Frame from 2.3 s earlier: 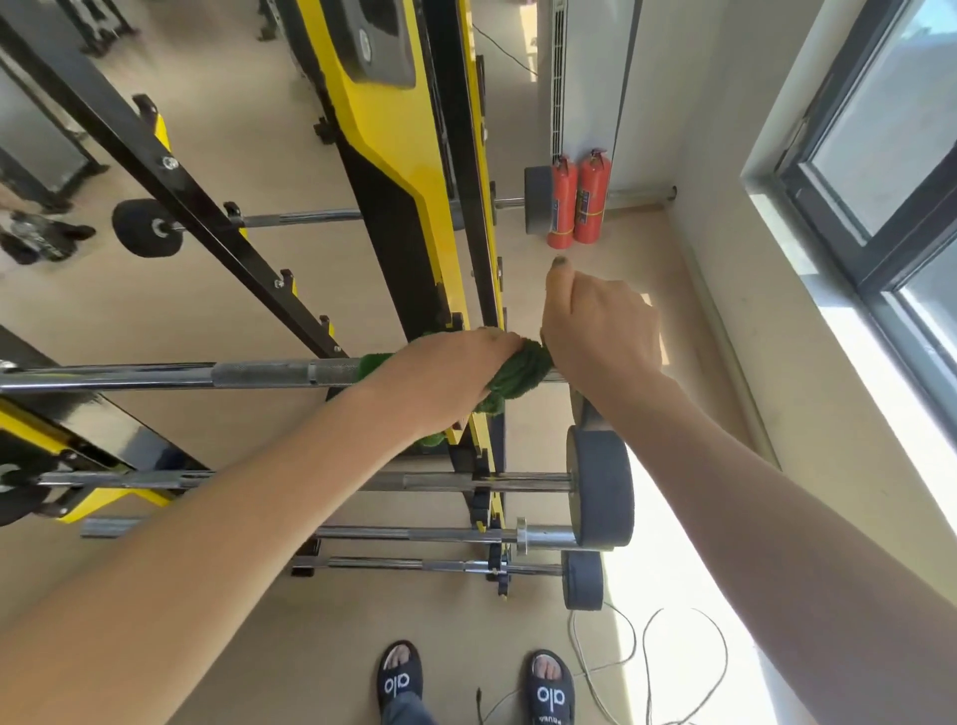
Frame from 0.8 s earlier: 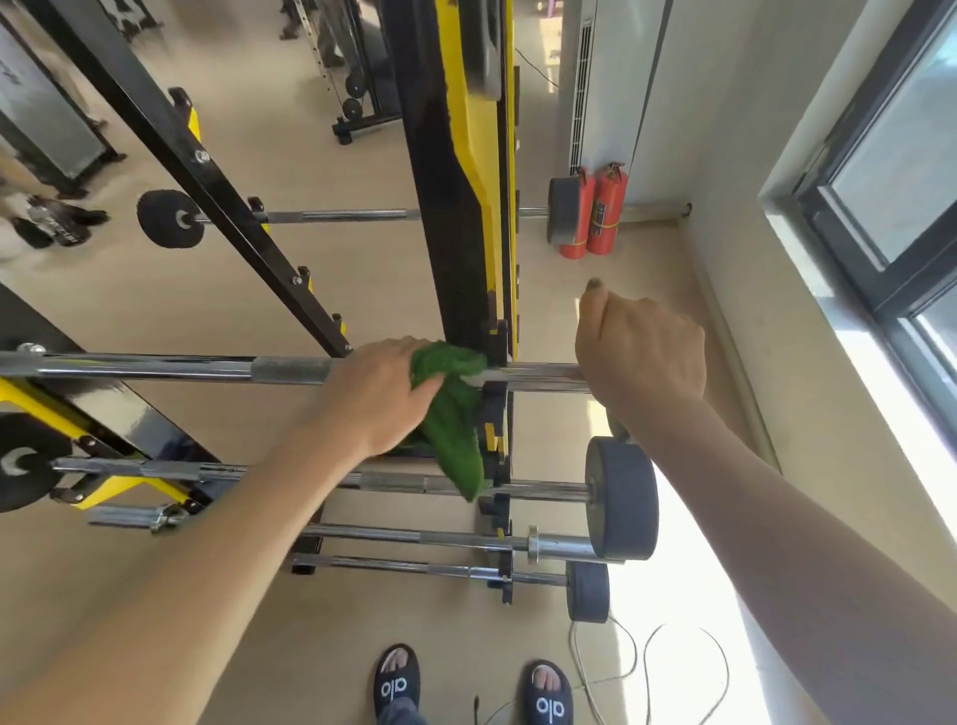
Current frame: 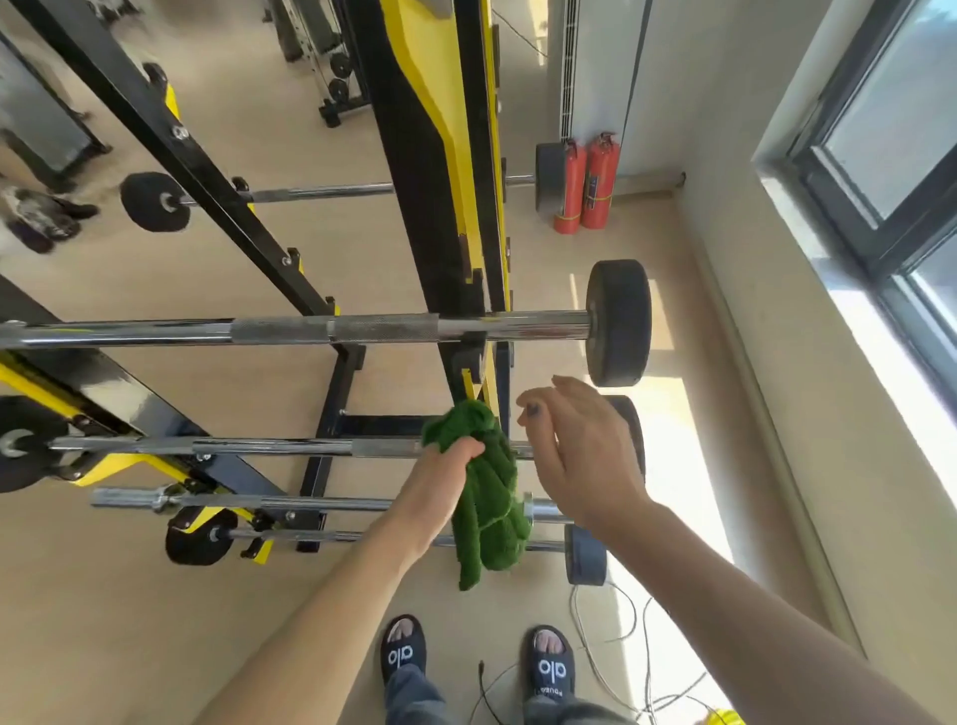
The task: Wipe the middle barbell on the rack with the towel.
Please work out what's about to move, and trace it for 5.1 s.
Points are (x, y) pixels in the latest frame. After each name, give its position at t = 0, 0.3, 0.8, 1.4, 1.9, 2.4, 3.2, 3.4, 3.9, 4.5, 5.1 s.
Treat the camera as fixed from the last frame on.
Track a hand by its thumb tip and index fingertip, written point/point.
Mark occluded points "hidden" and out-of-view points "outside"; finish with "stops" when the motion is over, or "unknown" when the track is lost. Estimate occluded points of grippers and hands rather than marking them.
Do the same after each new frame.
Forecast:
green towel: (484, 490) (523, 446) (560, 445) (540, 489) (531, 479) (548, 464) (488, 459) (481, 454) (468, 453) (456, 449) (432, 440)
left hand: (483, 439)/(496, 451) (545, 448)/(550, 446) (564, 492)/(567, 446) (571, 447)/(562, 452) (541, 462)/(536, 458) (534, 448)/(536, 446) (429, 475)/(445, 451) (444, 451)/(441, 441) (431, 450)/(426, 432) (436, 463)/(428, 434) (370, 473)/(377, 438)
right hand: (544, 399)/(527, 415) (573, 417)/(572, 394) (589, 413)/(587, 418) (589, 410)/(586, 421) (589, 412)/(590, 416) (589, 416)/(590, 414) (586, 414)/(589, 406) (585, 409)/(588, 406) (568, 406)/(572, 407) (419, 465)/(435, 442) (441, 450)/(456, 439)

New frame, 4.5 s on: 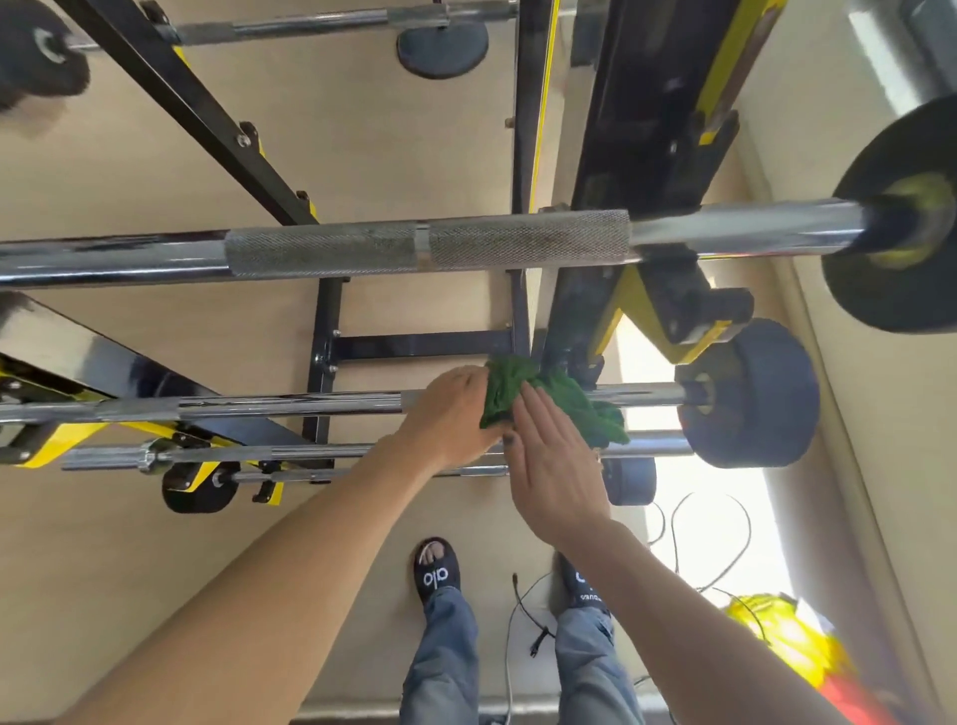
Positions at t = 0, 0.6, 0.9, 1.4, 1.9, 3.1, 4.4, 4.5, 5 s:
green towel: (547, 401) (511, 390) (515, 395) (491, 396) (473, 390) (519, 389) (513, 395) (465, 403) (492, 397)
left hand: (519, 420)/(499, 379) (424, 431)/(427, 386) (412, 442)/(429, 388) (400, 436)/(428, 388) (401, 435)/(426, 390) (402, 435)/(431, 387) (316, 439)/(303, 385) (318, 442)/(308, 395) (318, 444)/(306, 394)
right hand: (511, 430)/(517, 393) (530, 405)/(540, 385) (455, 406)/(476, 380) (442, 414)/(464, 380) (444, 429)/(466, 395) (516, 375)/(515, 359) (492, 367)/(515, 388) (420, 370)/(453, 390) (491, 364)/(504, 394)

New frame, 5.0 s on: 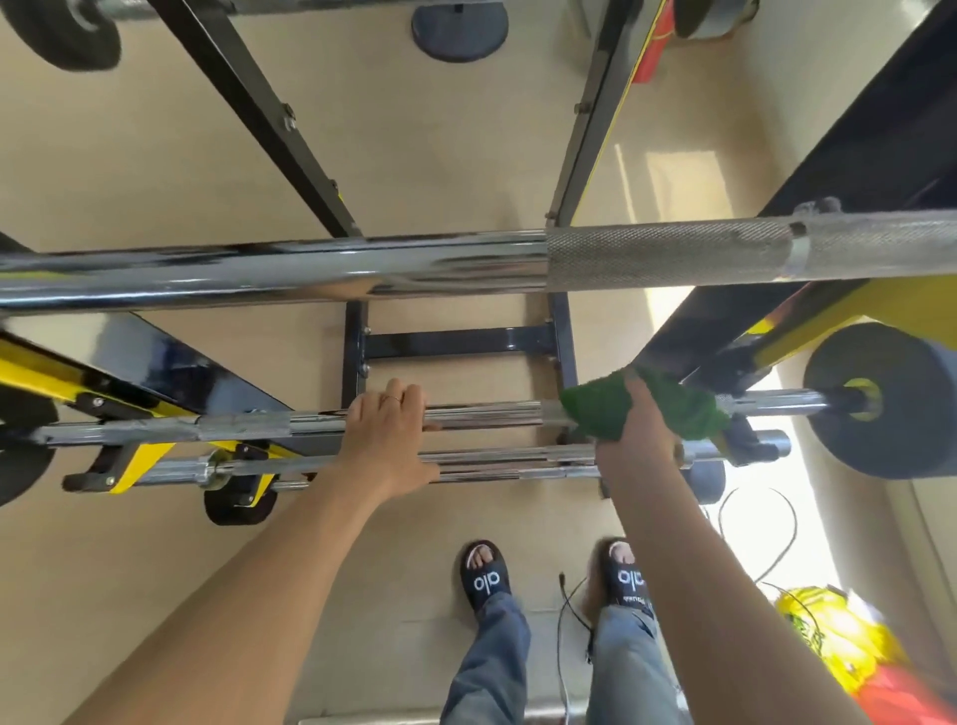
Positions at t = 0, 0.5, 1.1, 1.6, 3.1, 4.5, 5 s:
green towel: (636, 407) (581, 420) (578, 446) (504, 404) (554, 456) (546, 406) (366, 416)
left hand: (439, 461)/(422, 406) (476, 449)/(432, 388) (474, 449)/(434, 398) (472, 463)/(430, 403) (422, 455)/(427, 415) (304, 465)/(303, 415) (300, 465)/(301, 405)
right hand: (641, 371)/(642, 403) (564, 404)/(554, 460) (552, 453)/(556, 426) (487, 431)/(474, 402) (561, 438)/(536, 373) (506, 422)/(508, 408) (317, 432)/(315, 418)

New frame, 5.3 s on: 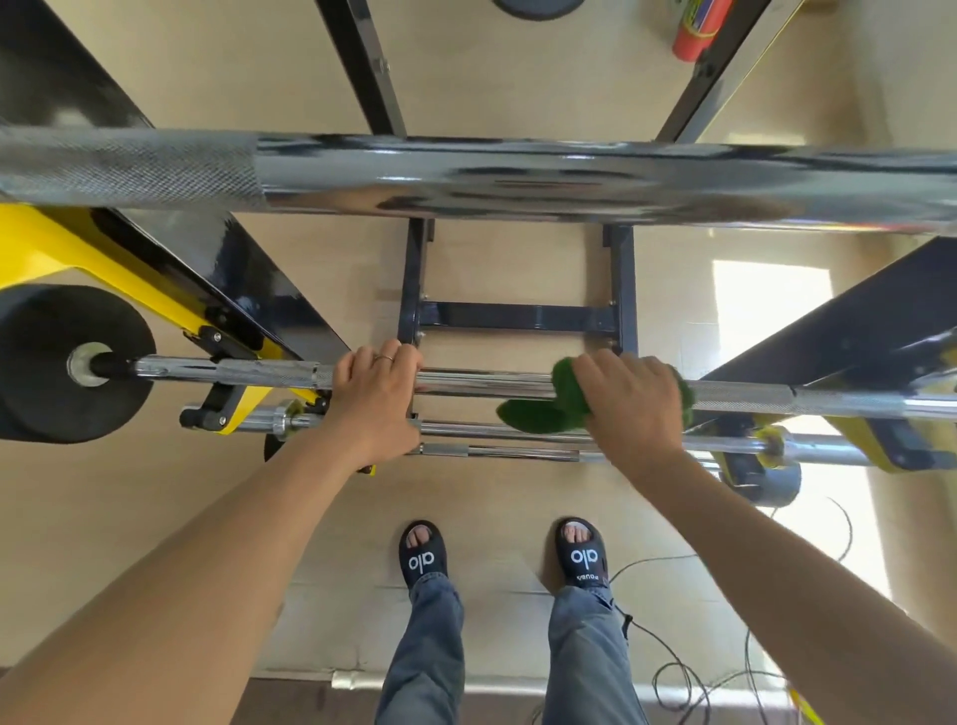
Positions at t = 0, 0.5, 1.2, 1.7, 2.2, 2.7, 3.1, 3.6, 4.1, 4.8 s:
green towel: (586, 398) (479, 426) (668, 400) (434, 419) (494, 426) (396, 402) (389, 375) (369, 404) (371, 395) (394, 374)
left hand: (406, 424)/(419, 372) (407, 419)/(416, 370) (404, 418)/(419, 369) (331, 416)/(318, 335) (291, 435)/(307, 357) (291, 439)/(306, 364) (295, 429)/(306, 354) (285, 430)/(305, 349) (289, 429)/(305, 347) (288, 427)/(307, 355)
right hand: (585, 406)/(578, 374) (448, 405)/(454, 388) (626, 409)/(629, 396) (417, 399)/(417, 377) (478, 409)/(483, 384) (353, 388)/(364, 375) (329, 379)/(330, 366) (315, 423)/(338, 399) (331, 386)/(337, 370) (383, 394)/(364, 361)

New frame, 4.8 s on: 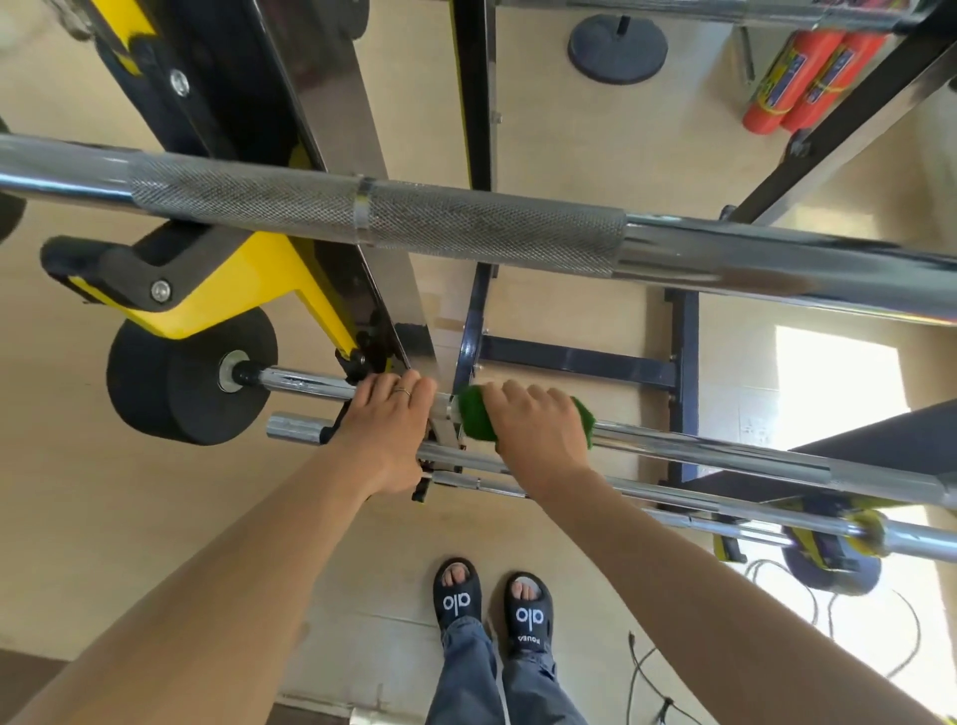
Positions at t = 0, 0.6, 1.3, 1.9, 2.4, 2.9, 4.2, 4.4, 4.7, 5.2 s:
green towel: (516, 414) (496, 430) (480, 419) (445, 402) (397, 417) (445, 412) (312, 391) (320, 396) (312, 402) (319, 392)
left hand: (408, 455)/(435, 385) (413, 455)/(436, 387) (397, 447)/(423, 366) (349, 443)/(317, 374) (352, 442)/(321, 360) (416, 434)/(422, 385) (268, 362)/(276, 349) (276, 386)/(292, 358) (260, 374)/(283, 350) (291, 375)/(312, 347)
right hand: (502, 432)/(489, 398) (459, 422)/(471, 409) (442, 415)/(449, 397) (406, 415)/(409, 389) (372, 445)/(377, 377) (445, 434)/(444, 361) (313, 467)/(317, 438) (310, 468)/(313, 434) (317, 475)/(311, 432) (312, 479)/(313, 428)

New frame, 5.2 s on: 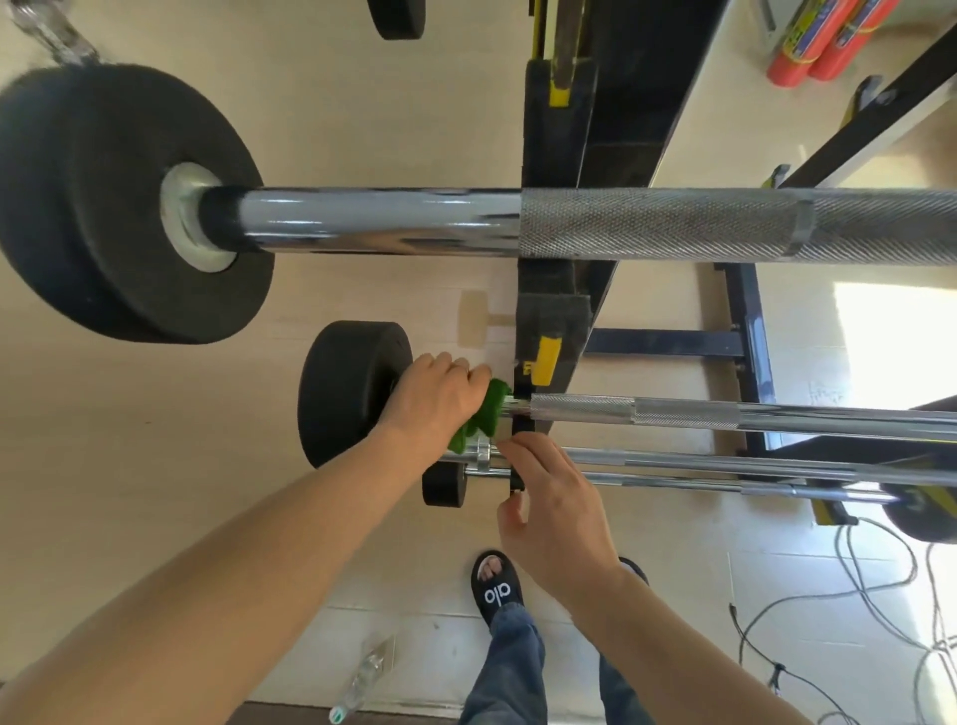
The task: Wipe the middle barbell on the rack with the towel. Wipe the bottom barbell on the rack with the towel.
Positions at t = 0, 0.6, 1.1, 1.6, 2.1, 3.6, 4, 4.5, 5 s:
green towel: (483, 411) (495, 409) (495, 421) (493, 414) (495, 401) (459, 414) (438, 434) (446, 527) (424, 471)
left hand: (451, 396)/(470, 366) (481, 421)/(488, 383) (499, 415)/(497, 394) (494, 447)/(501, 382) (485, 395)/(465, 408) (427, 454)/(427, 390) (432, 472)/(428, 449) (427, 502)/(432, 489) (418, 461)/(422, 442)
right hand: (507, 501)/(498, 449) (518, 497)/(502, 445) (522, 490)/(502, 444) (521, 497)/(502, 444) (529, 500)/(503, 446) (521, 507)/(502, 447) (518, 516)/(508, 441) (530, 554)/(518, 513) (465, 487)/(458, 454)

